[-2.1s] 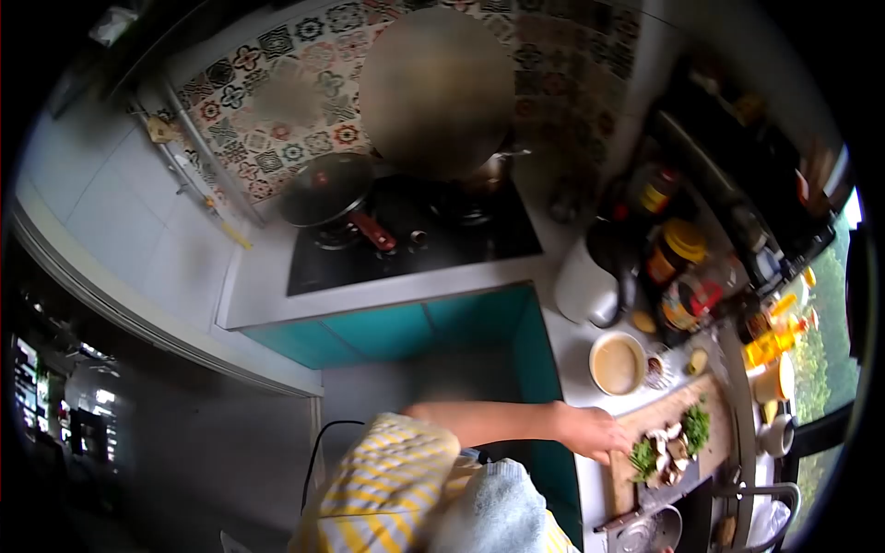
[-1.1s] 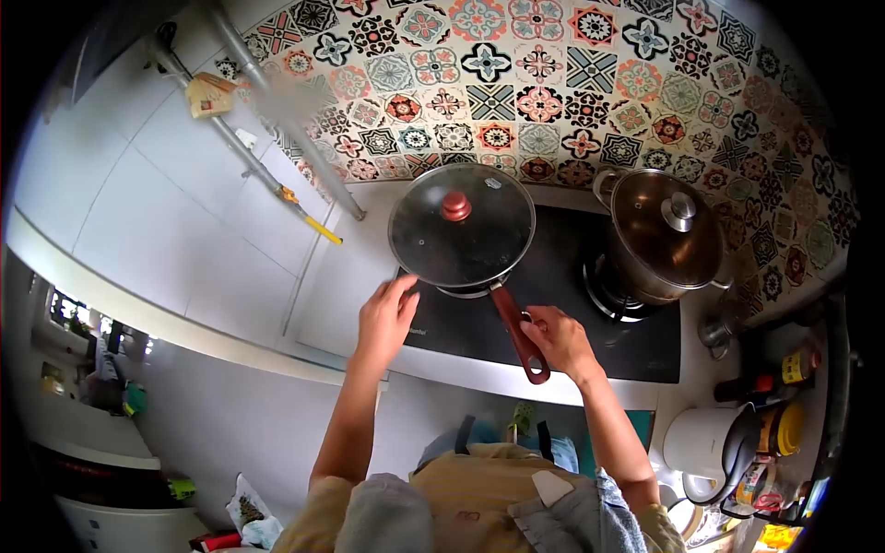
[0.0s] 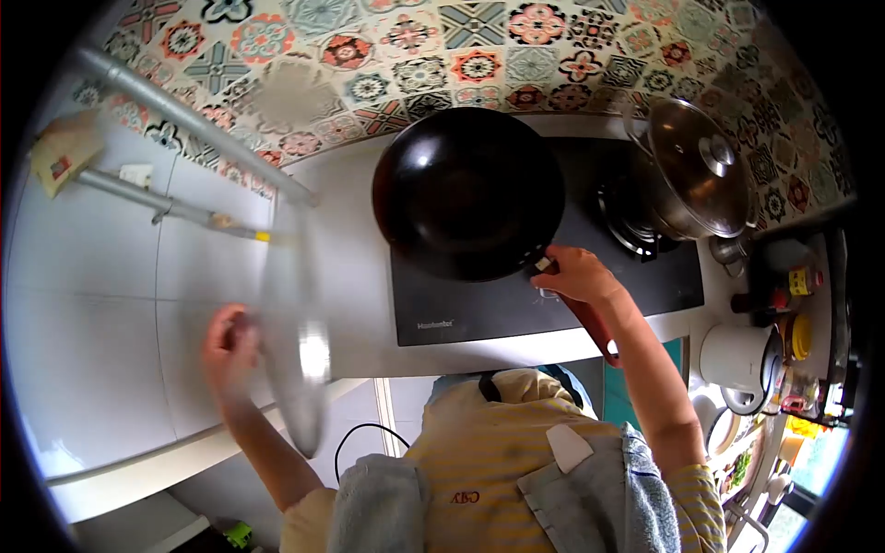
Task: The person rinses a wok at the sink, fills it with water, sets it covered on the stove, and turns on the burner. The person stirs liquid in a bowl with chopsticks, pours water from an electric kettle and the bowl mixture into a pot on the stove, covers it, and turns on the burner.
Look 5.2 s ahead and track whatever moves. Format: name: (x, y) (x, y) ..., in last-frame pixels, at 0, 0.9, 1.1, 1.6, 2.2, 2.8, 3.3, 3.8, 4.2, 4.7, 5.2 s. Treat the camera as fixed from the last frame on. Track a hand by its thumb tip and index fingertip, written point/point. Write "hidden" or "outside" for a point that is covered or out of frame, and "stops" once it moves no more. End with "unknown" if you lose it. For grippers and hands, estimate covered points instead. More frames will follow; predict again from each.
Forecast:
black wok with red handle: (469, 195) (574, 244) (627, 302) (659, 516) outside outside (677, 541) outside (683, 540) (682, 539) outside
glass lid with red knob: (295, 332) (354, 315) (352, 311) (586, 549) hidden hidden hidden hidden hidden hidden hidden
metal faucet lever: hidden hidden hidden (745, 504) (745, 504) (749, 502) (751, 481) (750, 494) (752, 496) (747, 516) hidden
left hand: (254, 327)/(247, 312) (347, 315)/(335, 301) (346, 305)/(332, 288) (682, 472)/(678, 467) (725, 520)/(729, 520) (746, 502)/(750, 496) (752, 483)/(753, 479) (752, 497)/(757, 485) (754, 500)/(756, 489) (744, 518)/(748, 512) (719, 536)/(724, 542)
right hand: (540, 279)/(549, 265) (589, 383)/(593, 373) (614, 444)/(619, 434) outside outside outside outside outside outside outside outside

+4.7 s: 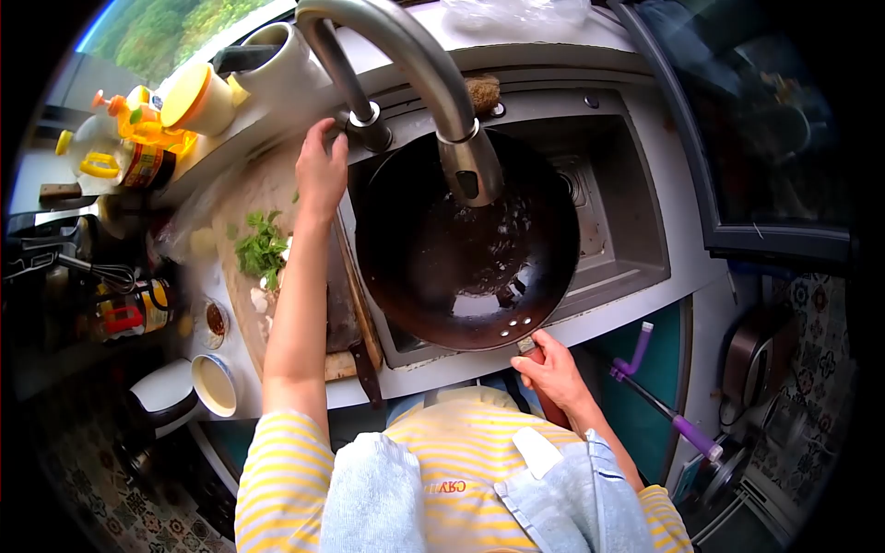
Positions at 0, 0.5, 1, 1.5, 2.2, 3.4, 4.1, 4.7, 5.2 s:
black wok with red handle: (467, 239) (539, 259) (554, 284) (551, 293) (533, 285) (595, 255) (634, 244) (607, 234) (487, 249)
brown loofah sponge: (483, 94) (483, 94) (470, 216) (500, 227) (531, 239) (509, 218) (461, 259) (450, 107) (432, 111)
left hand: (346, 134)/(335, 123) (470, 112)/(487, 84) (461, 223)/(496, 199) (526, 331)/(543, 328) (534, 258)/(539, 252) (516, 256)/(527, 247) (475, 270)/(478, 266) (440, 123)/(437, 114) (329, 121)/(327, 120)
right hand: (515, 361)/(516, 341) (557, 380)/(561, 365) (561, 392)/(567, 387) (566, 392)/(567, 381) (564, 395)/(567, 377) (590, 376)/(599, 355) (635, 352)/(653, 339) (586, 364)/(595, 353) (520, 388)/(530, 372)

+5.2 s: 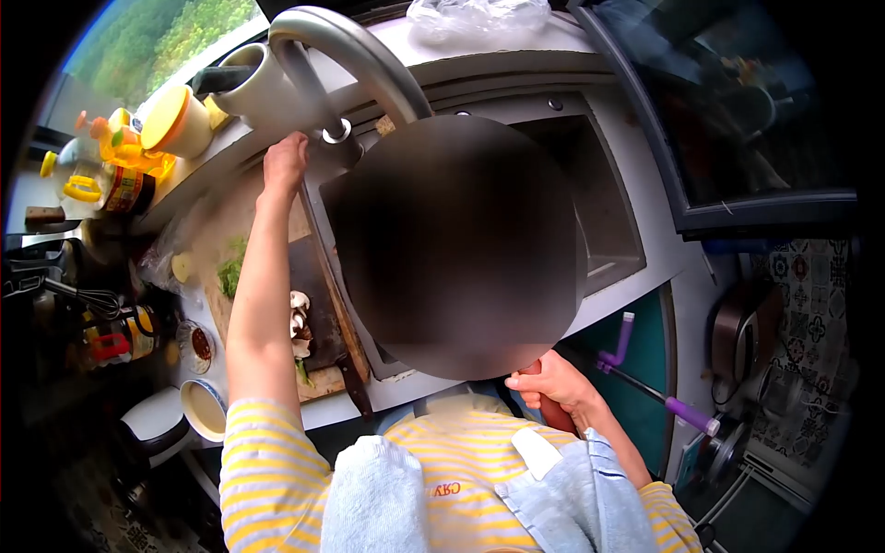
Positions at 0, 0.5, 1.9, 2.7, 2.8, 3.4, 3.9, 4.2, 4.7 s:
black wok with red handle: (463, 252) (448, 220) (586, 185) (617, 187) (590, 195) (465, 250) (456, 250) (460, 259) (469, 295)
metal faucet lever: hidden hidden hidden (300, 153) (300, 153) (307, 141) (316, 141) stops
left hand: (303, 139)/(302, 139) (296, 138)/(291, 139) (407, 276)/(412, 272) (415, 321)/(415, 325) (412, 322)/(408, 327) (300, 132)/(303, 142) (277, 230)/(277, 240) (258, 446)/(264, 467) (325, 500)/(328, 515)
right hand: (509, 383)/(517, 367) (505, 346)/(513, 328) (573, 308)/(585, 301) (603, 302)/(608, 306) (587, 315)/(595, 312) (499, 374)/(506, 364) (481, 372)/(490, 361) (488, 367)/(497, 355) (499, 367)/(505, 365)

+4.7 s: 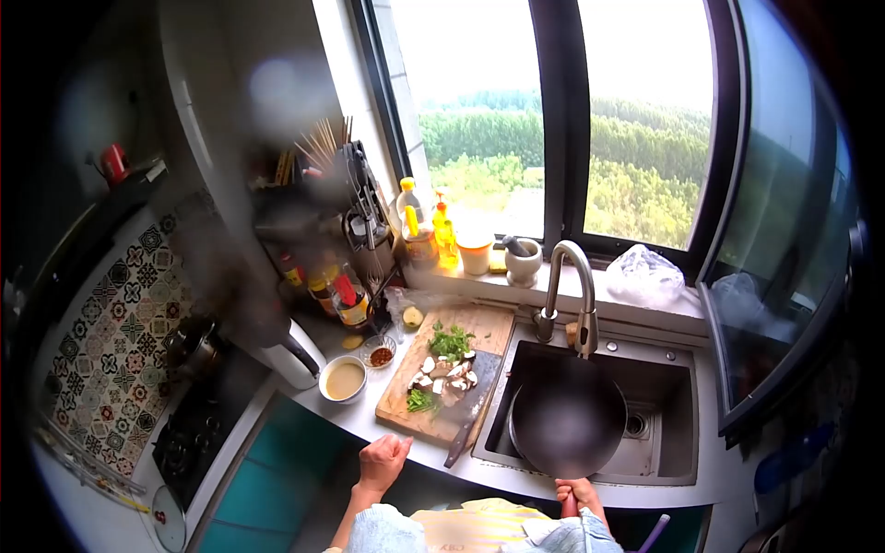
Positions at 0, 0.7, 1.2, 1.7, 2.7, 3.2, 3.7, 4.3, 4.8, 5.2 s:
black wok with red handle: (568, 418) (569, 420) (570, 418) (571, 419) (563, 416) (568, 417) (570, 415) (565, 413) (566, 412) (560, 400)
left hand: (406, 442)/(392, 452) (408, 485)/(414, 481) outside (498, 550)/(525, 545) (520, 497)/(521, 512) outside (395, 500)/(399, 516) (391, 425)/(404, 455) (483, 319)/(485, 314) (523, 309)/(520, 302)
right hand: (557, 480)/(562, 480) (559, 475)/(562, 481) (556, 480)/(564, 478) (555, 483)/(560, 480) (556, 480)/(562, 477) (553, 480)/(562, 478) (555, 480)/(564, 477) (555, 483)/(562, 477) (554, 479)/(561, 476) (543, 464)/(550, 463)

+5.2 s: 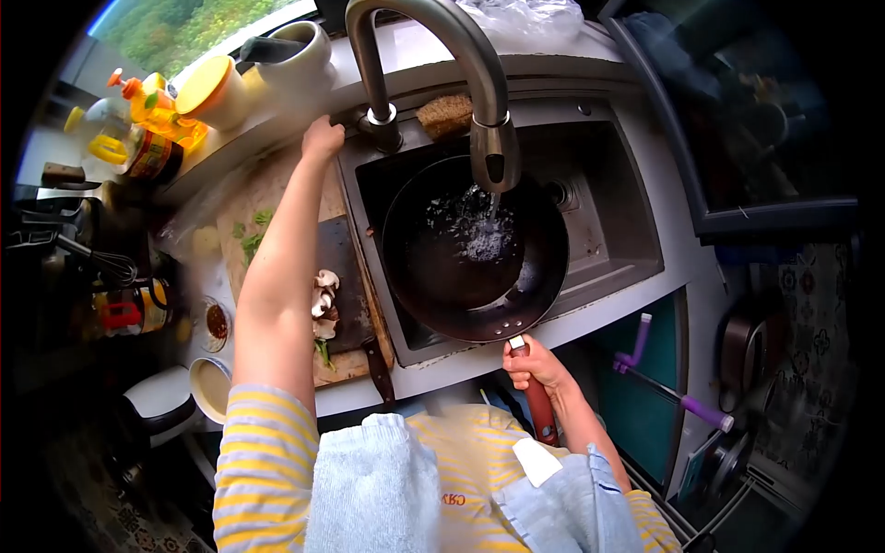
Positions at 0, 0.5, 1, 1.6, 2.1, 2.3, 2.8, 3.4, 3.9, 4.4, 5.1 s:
black wok with red handle: (474, 249) (476, 235) (482, 235) (472, 227) (474, 224) (473, 222) (478, 254) (413, 513) outside outside outside
metal faucet lever: (347, 127) (348, 126) (346, 124) (349, 124) (351, 125) (354, 126) (341, 158) hidden hidden hidden hidden
left hand: (336, 125)/(326, 115) (351, 119)/(332, 104) (349, 117)/(333, 105) (352, 120)/(336, 110) (352, 122)/(334, 109) (358, 129)/(341, 114) (229, 345)/(228, 339) (396, 549)/(392, 549) outside outside outside
right hand: (505, 365)/(510, 353) (502, 351)/(507, 338) (499, 353)/(506, 339) (493, 353)/(498, 336) (494, 349)/(498, 333) (490, 348)/(498, 335) (523, 387)/(527, 372) (531, 523)/(540, 516) outside outside outside

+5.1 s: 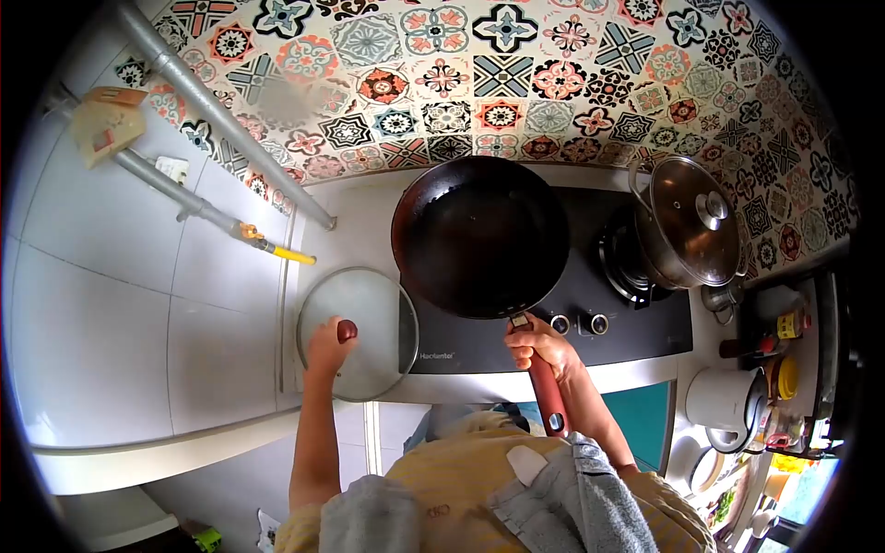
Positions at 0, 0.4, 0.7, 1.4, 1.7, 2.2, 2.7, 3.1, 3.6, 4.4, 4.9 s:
glass lid with red knob: (357, 333) (341, 347) (356, 299) (477, 243) stops
left hand: (353, 339)/(340, 321) (330, 364)/(317, 340) (336, 303)/(328, 275) (486, 233)/(486, 210) (495, 227)/(492, 206) (454, 203)/(446, 178) (351, 388)/(327, 372) (322, 403)/(329, 403) (334, 372)/(332, 380) (362, 392)/(335, 384) (360, 395)/(329, 384)
right hand: (509, 341)/(512, 328) (509, 336)/(510, 329) (545, 305)/(512, 328) (600, 416)/(596, 416) (597, 413)/(595, 413) (578, 356)/(588, 349) (552, 333)/(573, 316) (558, 319)/(568, 313) (555, 330)/(553, 310) (565, 333)/(547, 320) (555, 334)/(538, 319)

